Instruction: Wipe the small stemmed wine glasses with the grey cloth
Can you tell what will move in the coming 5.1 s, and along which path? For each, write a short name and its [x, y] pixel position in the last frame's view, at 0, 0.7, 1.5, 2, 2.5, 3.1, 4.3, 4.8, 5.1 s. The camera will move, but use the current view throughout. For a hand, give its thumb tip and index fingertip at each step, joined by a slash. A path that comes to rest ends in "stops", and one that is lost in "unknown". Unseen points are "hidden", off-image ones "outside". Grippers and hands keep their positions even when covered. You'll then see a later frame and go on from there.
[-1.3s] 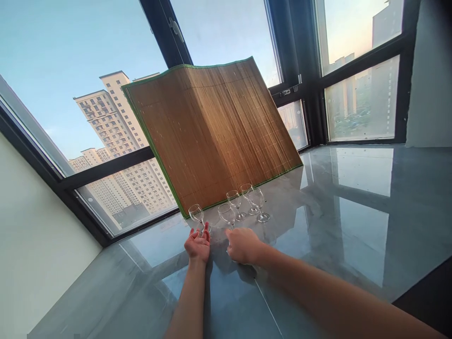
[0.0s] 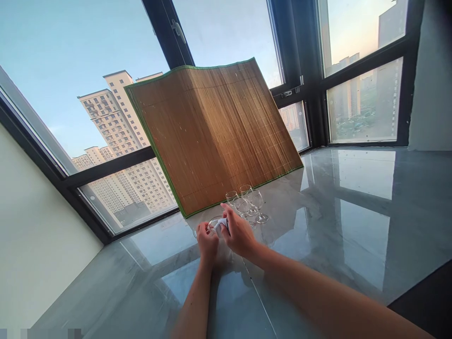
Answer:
grey cloth: [221, 226] [223, 222] [219, 228] [220, 230] [220, 232] [223, 226] [223, 235] [226, 245] [229, 254]
small stemmed wine glass: [210, 228] [213, 229] [207, 228] [211, 228] [210, 229] [196, 226] [196, 225] [197, 229] [197, 229]
left hand: [216, 228]/[211, 229] [214, 230]/[215, 229] [208, 230]/[207, 227] [212, 230]/[212, 229] [214, 228]/[212, 229] [207, 222]/[207, 224] [207, 231]/[199, 226] [178, 255]/[174, 250] outside
right hand: [225, 224]/[221, 205] [227, 219]/[222, 205] [224, 239]/[216, 217] [227, 235]/[217, 215] [225, 232]/[216, 214] [230, 225]/[224, 210] [227, 234]/[220, 233] [229, 237]/[224, 236] [227, 241]/[223, 242]

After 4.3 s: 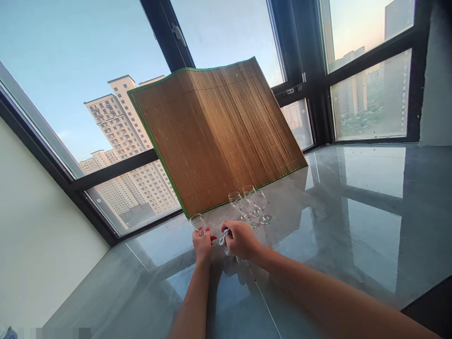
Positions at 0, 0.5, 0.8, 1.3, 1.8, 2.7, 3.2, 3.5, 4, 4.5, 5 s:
grey cloth: [225, 236] [229, 246] [232, 256] [234, 259] [241, 246] [251, 223] [249, 223] [247, 224] [225, 240] [231, 246] [243, 243]
small stemmed wine glass: [246, 210] [246, 210] [246, 210] [246, 210] [246, 210] [244, 220] [242, 221] [242, 221] [217, 245] [209, 246] [208, 244]
left hand: [210, 232]/[202, 228] [181, 256]/[177, 252] outside outside unknown
right hand: [230, 235]/[222, 234] [232, 239]/[227, 237] [230, 242]/[226, 243] [224, 244]/[225, 245] [241, 207]/[237, 194] [237, 212]/[243, 205] unknown

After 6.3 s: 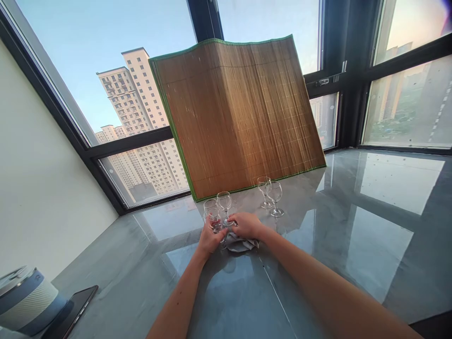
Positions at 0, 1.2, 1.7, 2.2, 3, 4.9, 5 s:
small stemmed wine glass: [215, 225] [216, 225] [216, 224] [213, 223] [213, 223] [203, 224] [203, 224]
small stemmed wine glass: [225, 207] [220, 204] [219, 204] [218, 205] [216, 205] [204, 204] [204, 204]
left hand: [228, 229]/[215, 213] [231, 237]/[226, 222] [229, 236]/[226, 222] [231, 237]/[227, 222] [228, 237]/[225, 221] [219, 236]/[215, 228] [219, 236]/[215, 228]

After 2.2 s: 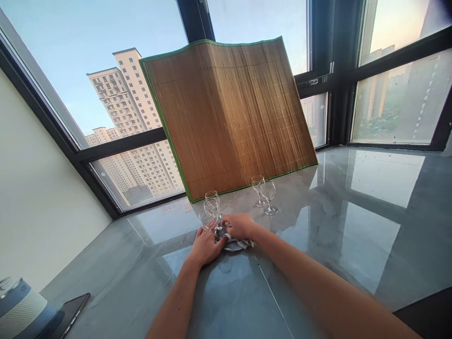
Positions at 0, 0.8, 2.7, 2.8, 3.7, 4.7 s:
grey cloth: [237, 243] [237, 243] hidden hidden [239, 242] [270, 234]
small stemmed wine glass: [207, 223] [207, 223] [197, 224] stops
small stemmed wine glass: [213, 205] [211, 205] [199, 204] stops
small stemmed wine glass: [258, 189] [258, 189] hidden hidden [221, 200] [211, 199]
left hand: [227, 236]/[223, 221] [224, 237]/[221, 221] [215, 236]/[211, 228] [215, 236]/[211, 228] [216, 234]/[209, 224] [215, 234]/[209, 224]

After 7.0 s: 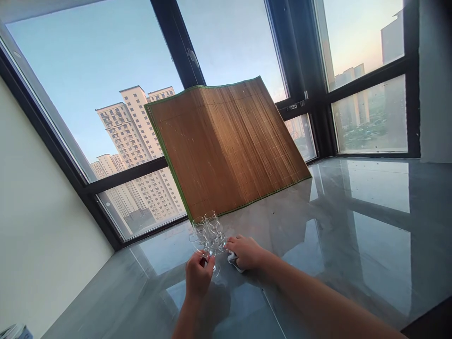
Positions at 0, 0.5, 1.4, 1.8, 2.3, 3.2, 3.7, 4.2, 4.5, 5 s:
grey cloth: [234, 261] [248, 239] [246, 240] [242, 245] [239, 226] [236, 234] [241, 241] [240, 236] [239, 239] [244, 220]
small stemmed wine glass: [200, 246] [228, 235] [224, 235] [224, 234] [221, 233] [223, 243] [218, 250] [223, 240] [226, 236] [241, 240]
left hand: [213, 256]/[211, 263] [237, 244]/[237, 246] [230, 242]/[233, 242] [228, 241]/[231, 239] [228, 243]/[228, 237] [231, 246]/[226, 234] [232, 242]/[234, 240] unknown
right hand: [237, 260]/[228, 252] [255, 238]/[251, 214] [252, 238]/[243, 221] [239, 249]/[241, 229] [247, 234]/[238, 211] [236, 239]/[235, 215] [236, 247]/[237, 219] [238, 243]/[237, 215] [238, 246]/[237, 219] [245, 222]/[241, 206]

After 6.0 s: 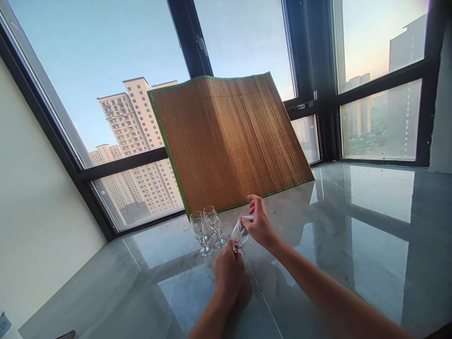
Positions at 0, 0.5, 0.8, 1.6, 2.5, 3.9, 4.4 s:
grey cloth: [244, 225] [238, 237] [239, 238] [247, 236] [254, 234] [256, 245] [256, 245]
small stemmed wine glass: [239, 236] [237, 241] [238, 242] [245, 242] [232, 234] [258, 209] [258, 208]
left hand: [234, 253]/[238, 245] [232, 255]/[237, 253] [233, 255]/[237, 253] [239, 255]/[242, 257] [232, 248]/[230, 235] [221, 242]/[213, 236] [223, 241]/[212, 234]
right hand: [242, 218]/[245, 200] [236, 224]/[228, 219] [234, 219]/[228, 221] [250, 200]/[243, 214] [261, 198]/[254, 211] [254, 206]/[264, 195] [253, 206]/[263, 195]

